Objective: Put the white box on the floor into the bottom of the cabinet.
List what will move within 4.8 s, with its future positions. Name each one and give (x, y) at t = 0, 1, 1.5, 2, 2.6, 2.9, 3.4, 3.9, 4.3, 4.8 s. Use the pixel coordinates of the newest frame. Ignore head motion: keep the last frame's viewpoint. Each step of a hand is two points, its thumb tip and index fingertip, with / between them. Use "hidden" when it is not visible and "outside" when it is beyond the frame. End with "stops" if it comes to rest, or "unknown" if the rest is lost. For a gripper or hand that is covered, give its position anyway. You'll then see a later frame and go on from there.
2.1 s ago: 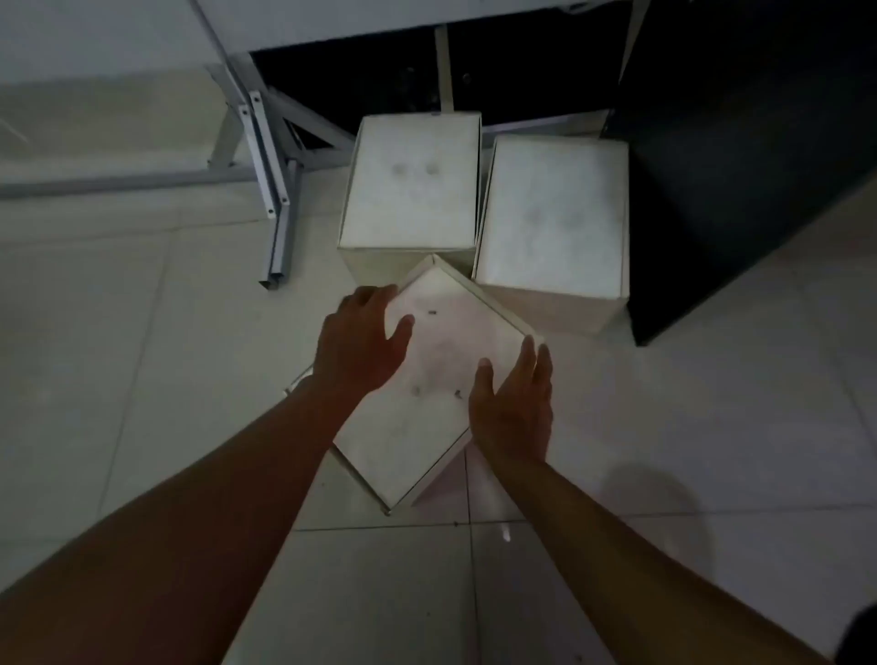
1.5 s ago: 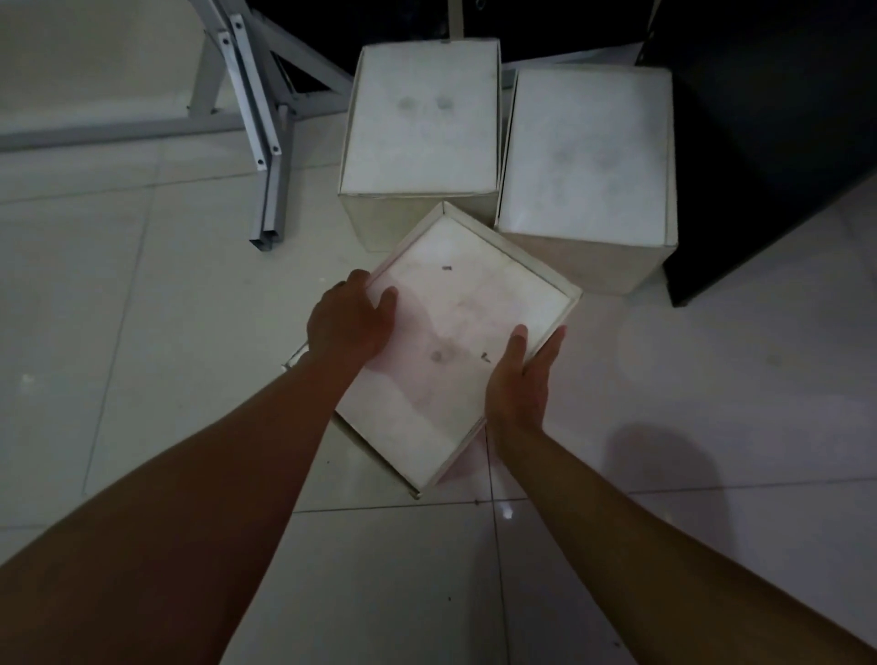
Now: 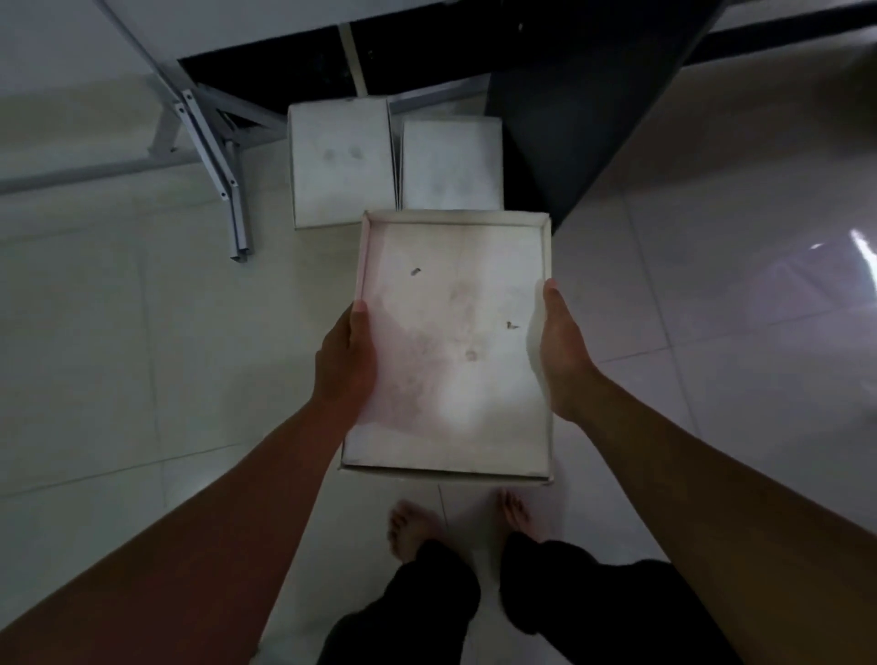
white box with pink-stained top: (452, 343) outside outside (683, 211) (618, 244) (607, 248) (637, 249) (627, 241) (608, 209) (598, 189)
left hand: (354, 303)/(373, 322) (865, 218)/(755, 272) (804, 156)/(723, 214) (614, 188)/(595, 204) (564, 230)/(553, 238) (554, 236)/(546, 247) (644, 292)/(596, 235) (626, 302)/(584, 243) (593, 268)/(568, 227) (588, 241)/(561, 206)
right hand: (550, 284)/(538, 287) outside outside (754, 161)/(720, 175) (670, 204)/(650, 211) (660, 208)/(643, 210) (639, 286)/(662, 220) (640, 298)/(647, 234) (613, 261)/(623, 218) (606, 237)/(616, 200)

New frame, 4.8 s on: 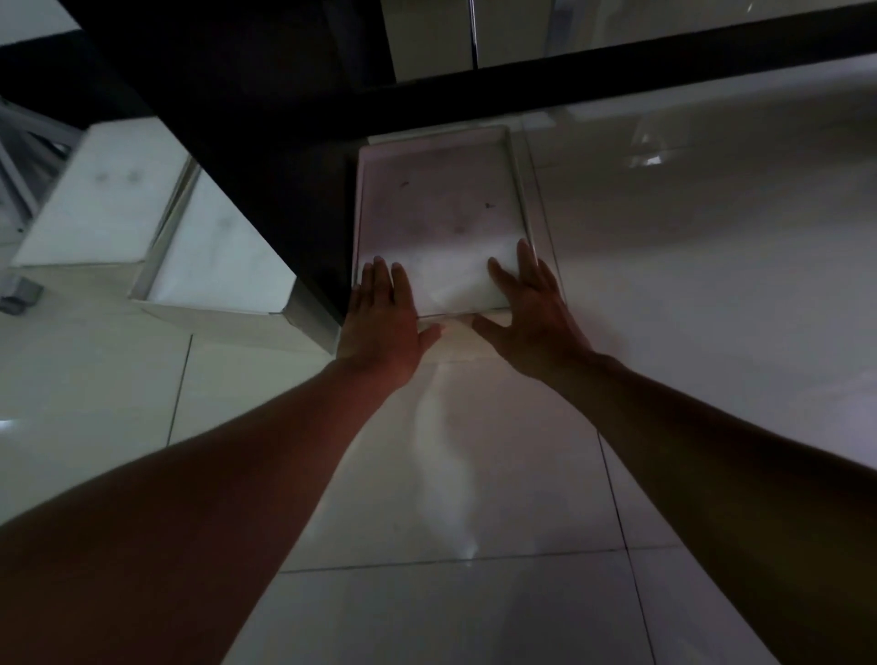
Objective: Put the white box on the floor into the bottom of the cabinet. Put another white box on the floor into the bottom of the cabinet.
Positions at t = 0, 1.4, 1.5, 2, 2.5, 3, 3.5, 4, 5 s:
white box with pink-stained top: (441, 226) (399, 225) (399, 225) (399, 225) (399, 225) hidden hidden hidden hidden
left hand: (442, 321)/(393, 258) (62, 343)/(92, 341) outside/(14, 346) outside unknown
right hand: (467, 316)/(493, 254) (131, 329)/(120, 301) (71, 322)/(59, 292) outside unknown

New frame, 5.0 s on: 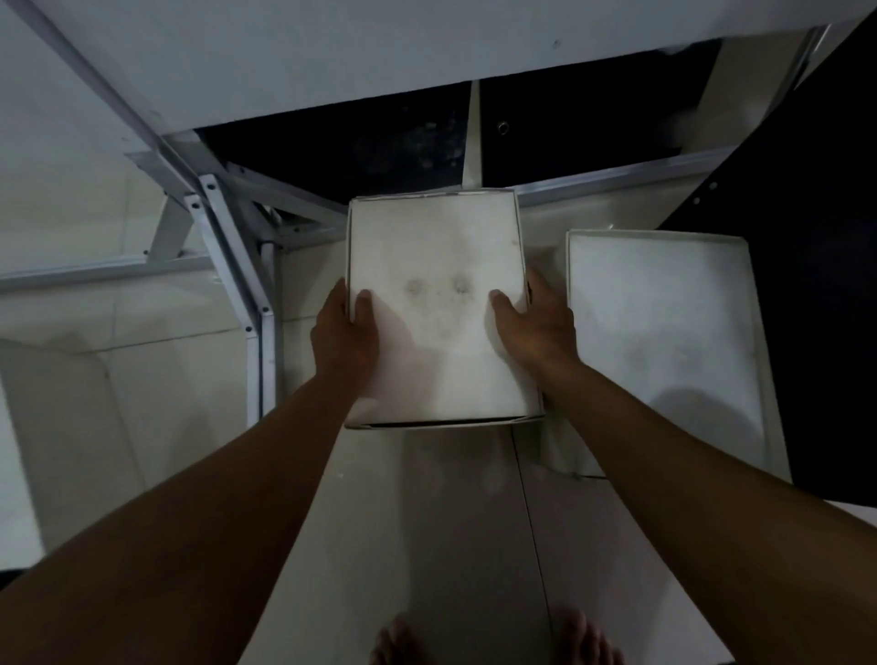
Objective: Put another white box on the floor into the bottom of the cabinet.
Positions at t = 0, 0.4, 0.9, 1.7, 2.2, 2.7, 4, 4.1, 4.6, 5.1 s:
white box with two dark spots: (440, 307) (436, 305) (431, 257) hidden hidden hidden hidden hidden hidden hidden
left hand: (364, 293)/(354, 289) (412, 309)/(357, 280) (394, 262)/(329, 246) unknown
right hand: (495, 288)/(519, 266) (463, 301)/(514, 258) (472, 246)/(533, 197) unknown

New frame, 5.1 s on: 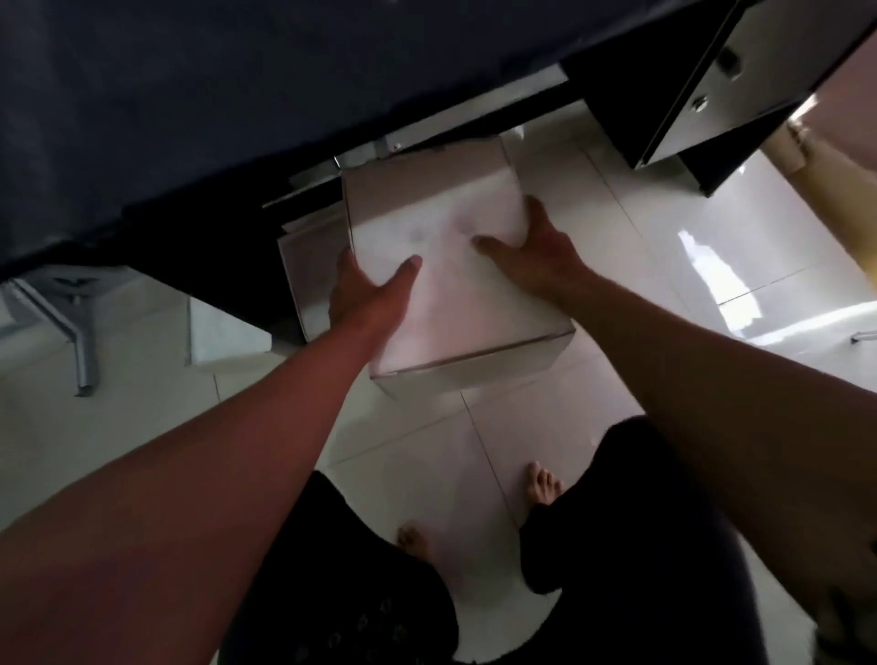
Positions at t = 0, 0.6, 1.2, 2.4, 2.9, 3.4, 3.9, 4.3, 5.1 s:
white box with two dark spots: (447, 255) (437, 255) (432, 260) (432, 264) (432, 265) (420, 247) (419, 246) stops
left hand: (418, 252)/(364, 246) (419, 262)/(393, 254) (416, 263)/(384, 259) (424, 271)/(415, 280) (447, 315)/(416, 275) (433, 295)/(403, 260) (426, 294)/(402, 258) (425, 288)/(408, 265) (341, 316)/(335, 288)
right hand: (475, 234)/(519, 200) (457, 246)/(484, 219) (447, 253)/(470, 234) (446, 256)/(464, 234) (461, 313)/(454, 266) (446, 292)/(442, 254) (443, 289)/(443, 253) (433, 288)/(431, 255) (383, 319)/(388, 281)

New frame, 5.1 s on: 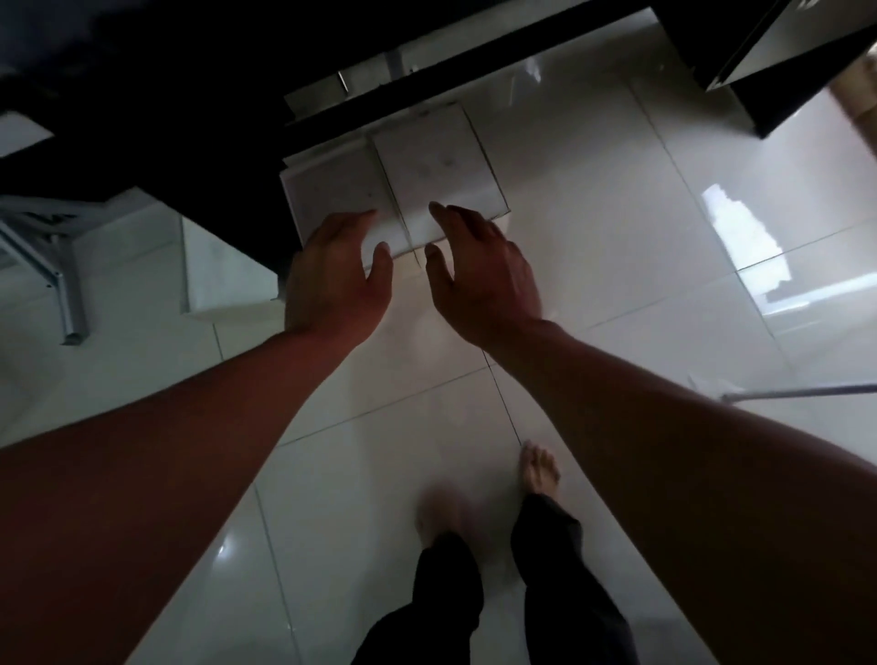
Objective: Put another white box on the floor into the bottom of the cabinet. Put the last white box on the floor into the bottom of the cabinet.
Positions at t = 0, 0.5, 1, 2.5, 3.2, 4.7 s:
white box with faint smudges: (225, 274) (225, 274) (225, 274) (225, 274) (234, 248) outside
left hand: (382, 240)/(373, 207) outside outside (122, 220)/(115, 205) (201, 237)/(191, 238) outside
right hand: (432, 245)/(438, 199) (127, 247)/(128, 159) outside (181, 215)/(216, 199) (252, 233)/(277, 224) outside

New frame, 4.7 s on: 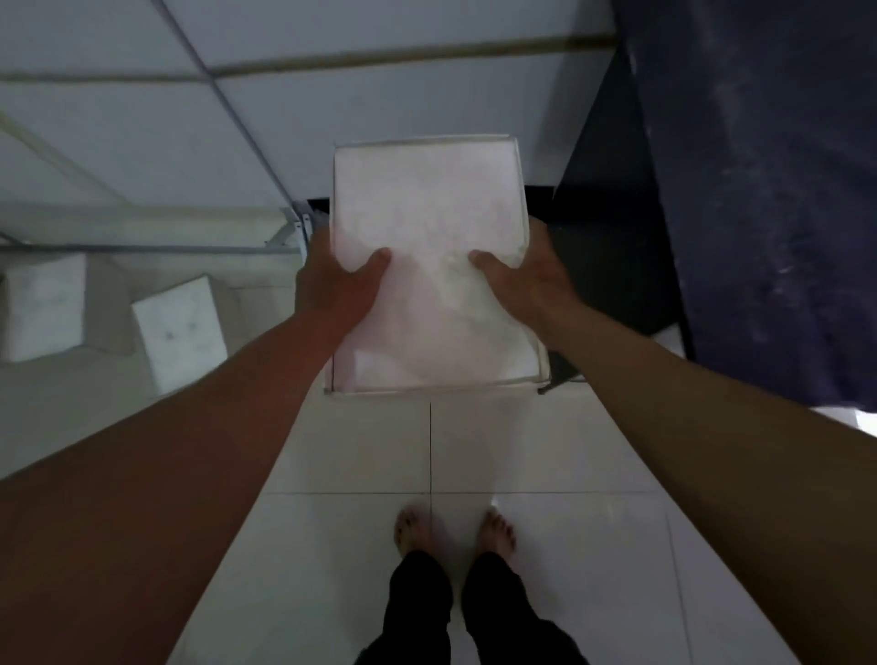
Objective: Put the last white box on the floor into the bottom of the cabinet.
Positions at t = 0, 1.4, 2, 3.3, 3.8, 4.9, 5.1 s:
white box with faint smudges: (433, 263) outside outside outside outside (802, 398) (797, 399)
left hand: (386, 245)/(347, 235) outside outside outside outside (790, 389)/(762, 361) (784, 391)/(756, 364)
right hand: (475, 250)/(510, 219) outside outside outside outside (833, 395)/(860, 372) (827, 396)/(854, 373)

